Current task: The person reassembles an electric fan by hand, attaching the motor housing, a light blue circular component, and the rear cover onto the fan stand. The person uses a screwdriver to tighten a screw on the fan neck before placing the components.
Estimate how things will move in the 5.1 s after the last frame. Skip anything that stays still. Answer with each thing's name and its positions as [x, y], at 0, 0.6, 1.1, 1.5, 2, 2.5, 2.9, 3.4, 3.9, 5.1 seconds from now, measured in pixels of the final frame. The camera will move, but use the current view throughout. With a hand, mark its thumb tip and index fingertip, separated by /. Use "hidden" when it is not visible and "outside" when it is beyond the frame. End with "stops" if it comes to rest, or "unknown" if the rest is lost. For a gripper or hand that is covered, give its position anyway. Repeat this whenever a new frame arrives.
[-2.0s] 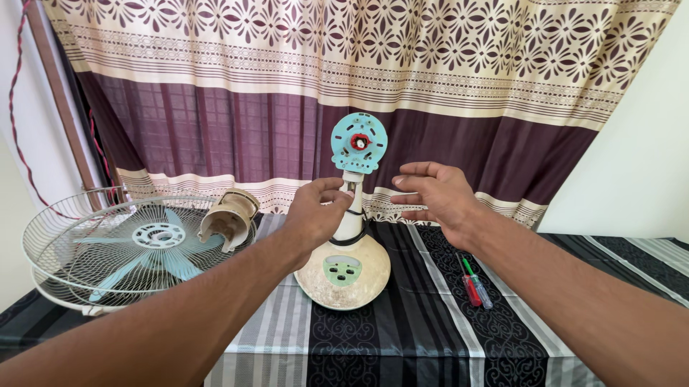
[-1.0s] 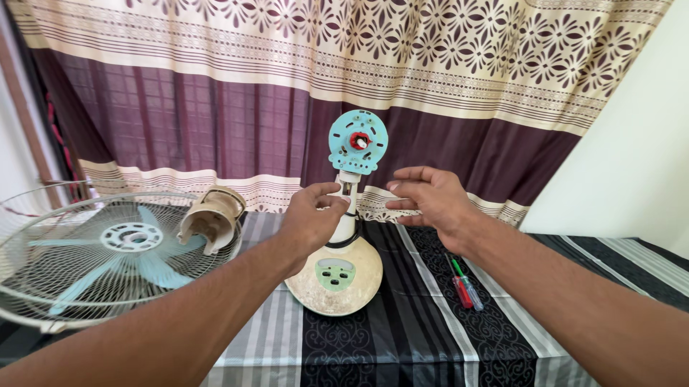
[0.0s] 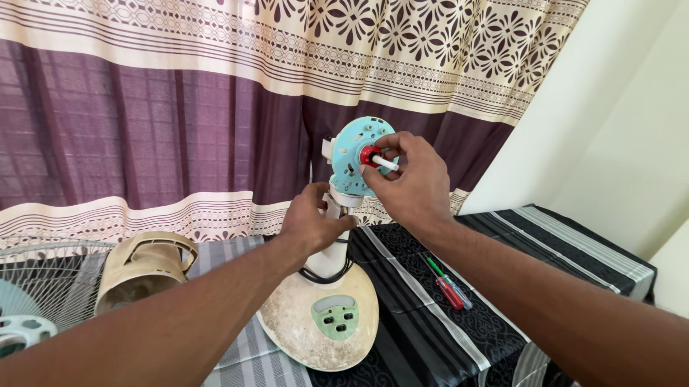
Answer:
cream fan stand with motor and light blue plate: [332, 247] [331, 248] [331, 247] [331, 246] [331, 245] [332, 249] [332, 250] [333, 240] [333, 240] [331, 230]
left hand: [356, 225]/[325, 192] [358, 224]/[327, 183] [355, 224]/[327, 186] [355, 223]/[326, 182] [354, 222]/[326, 183] [355, 223]/[328, 183] [355, 225]/[328, 187] [343, 221]/[335, 192] [342, 218]/[333, 198] [347, 203]/[323, 188]
right hand: [364, 170]/[380, 149] [368, 173]/[378, 147] [365, 172]/[380, 147] [366, 172]/[383, 139] [370, 179]/[384, 144] [426, 207]/[440, 191] [374, 223]/[396, 206] [335, 204]/[350, 199] [333, 203]/[351, 204] [351, 186]/[350, 189]

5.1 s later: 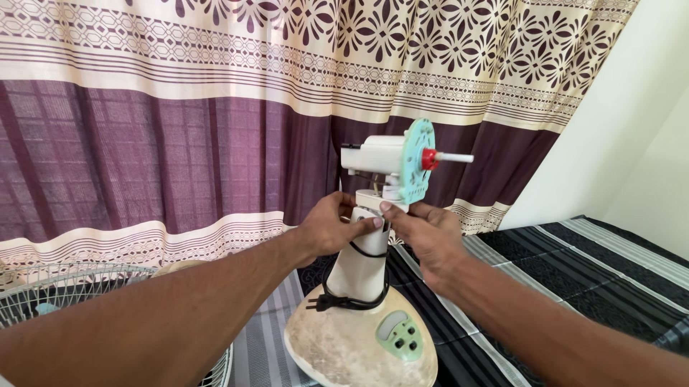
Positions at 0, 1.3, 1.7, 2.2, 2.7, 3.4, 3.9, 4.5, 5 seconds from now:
cream fan stand with motor and light blue plate: [364, 253] [382, 284] [382, 277] [378, 277] [369, 271] stops
left hand: [381, 224]/[354, 209] [408, 227]/[359, 217] [408, 230]/[359, 222] [409, 244]/[357, 236] [336, 205]/[317, 191] [380, 157]/[366, 151] [383, 158]/[366, 154] [376, 154]/[362, 150] [370, 153]/[358, 149]
right hand: [385, 207]/[383, 209] [397, 194]/[372, 194] [391, 203]/[360, 203] [389, 211]/[358, 215] [419, 180]/[406, 189] [407, 163]/[400, 157] [406, 163]/[398, 157] [408, 159]/[398, 155] [413, 157]/[399, 155]

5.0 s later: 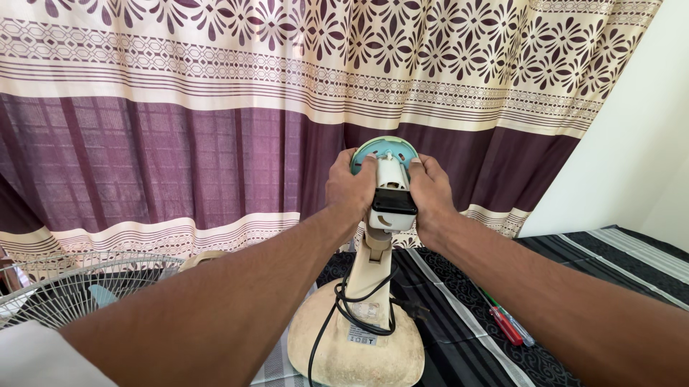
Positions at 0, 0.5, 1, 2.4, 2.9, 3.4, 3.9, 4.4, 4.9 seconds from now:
left hand: [372, 158]/[363, 155] [355, 151]/[358, 157] [355, 153]/[358, 158] [354, 151]/[357, 157] [353, 151]/[356, 155] [356, 149]/[355, 151] [352, 162]/[344, 164] [356, 182]/[346, 182] [392, 235]/[378, 233]
right hand: [414, 162]/[402, 160] [416, 155]/[400, 164] [418, 155]/[399, 160] [416, 157]/[399, 162] [419, 153]/[398, 159] [422, 152]/[403, 159] [437, 166]/[424, 173] [438, 181]/[434, 186] [465, 231]/[455, 237]

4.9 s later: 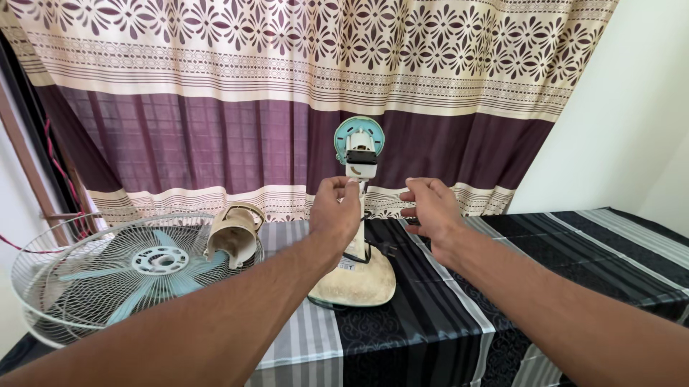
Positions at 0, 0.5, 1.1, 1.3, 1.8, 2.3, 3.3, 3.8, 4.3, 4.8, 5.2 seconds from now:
beige rear motor cover with handle and green knob: [234, 234] [234, 234] [234, 234] [234, 234] [234, 234] [247, 236] [242, 229] [262, 216] [316, 238] [352, 235] [373, 214]
left hand: [354, 181]/[349, 183] [370, 191]/[366, 196] [300, 195]/[299, 201] [240, 201]/[244, 208] [206, 199]/[207, 203] [229, 230]/[217, 201] [203, 221]/[207, 205] [215, 200]/[221, 188] [305, 221]/[315, 203] [338, 205]/[347, 200] [305, 188]/[298, 195]
right hand: [410, 182]/[407, 189] [421, 192]/[413, 197] [347, 201]/[338, 206] [301, 202]/[292, 209] [259, 202]/[258, 207] [262, 208]/[261, 214] [243, 197]/[241, 205] [286, 190]/[289, 199] [329, 197]/[308, 201] [355, 224]/[340, 213] [380, 206]/[385, 194]

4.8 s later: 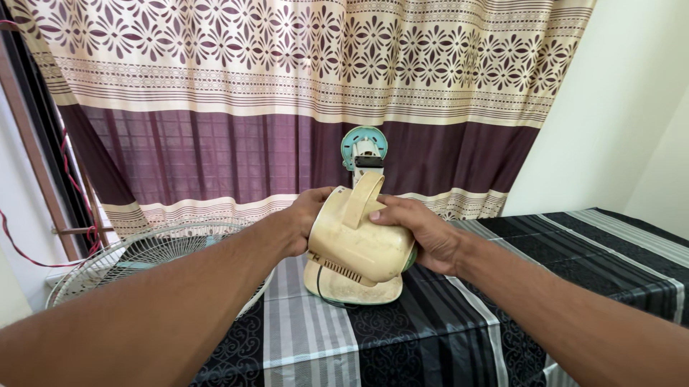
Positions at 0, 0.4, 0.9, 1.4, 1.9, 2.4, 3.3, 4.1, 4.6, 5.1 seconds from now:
cream fan stand with motor and light blue plate: [366, 172] [366, 172] [366, 172] [366, 172] [366, 172] [366, 172] [366, 172] [366, 172] [352, 208] [359, 209]
beige rear motor cover with handle and green knob: [362, 234] [382, 214] [379, 197] [382, 182] [377, 177] [374, 171] [377, 166] stops
left hand: [350, 204]/[357, 200] [319, 189]/[312, 198] [359, 179]/[341, 186] [372, 166]/[350, 174] [370, 160]/[350, 171] [364, 152]/[347, 166] [358, 152]/[348, 165] [359, 147]/[334, 150] [359, 142]/[347, 142] [355, 141]/[347, 143]
right hand: [369, 214]/[353, 209] [390, 198]/[393, 191] [398, 178]/[405, 183] [403, 164]/[403, 170] [393, 158]/[395, 167] [387, 151]/[392, 163] [388, 144]/[395, 159] [388, 141]/[392, 158] [394, 139]/[384, 153] [398, 132]/[378, 149]

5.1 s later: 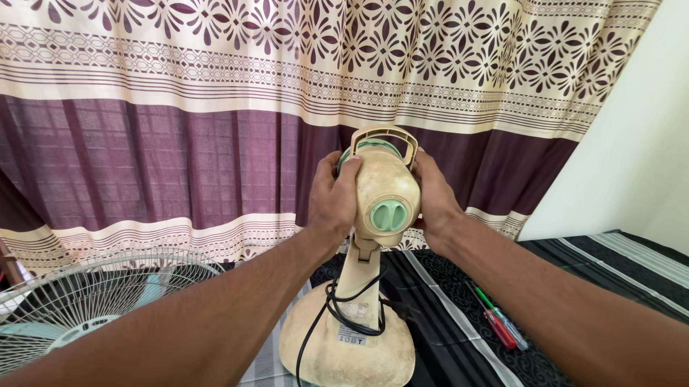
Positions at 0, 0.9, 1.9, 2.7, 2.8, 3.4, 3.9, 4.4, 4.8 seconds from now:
cream fan stand with motor and light blue plate: [362, 273] [363, 270] [364, 269] [362, 260] stops
beige rear motor cover with handle and green knob: [383, 191] [385, 186] [385, 188] [381, 177] stops
left hand: [355, 159]/[342, 157] [338, 156]/[348, 148] [340, 160]/[353, 151] [334, 143]/[350, 138] [335, 141]/[351, 137] [337, 139]/[346, 139] [333, 137]/[353, 139] [337, 146]/[361, 151] [332, 151]/[352, 159]
right hand: [418, 150]/[386, 169] [420, 148]/[388, 160] [408, 158]/[387, 162] [418, 141]/[386, 151] [419, 138]/[383, 148] [427, 129]/[384, 148] [432, 128]/[391, 149] [409, 145]/[381, 154] [399, 157]/[383, 162]

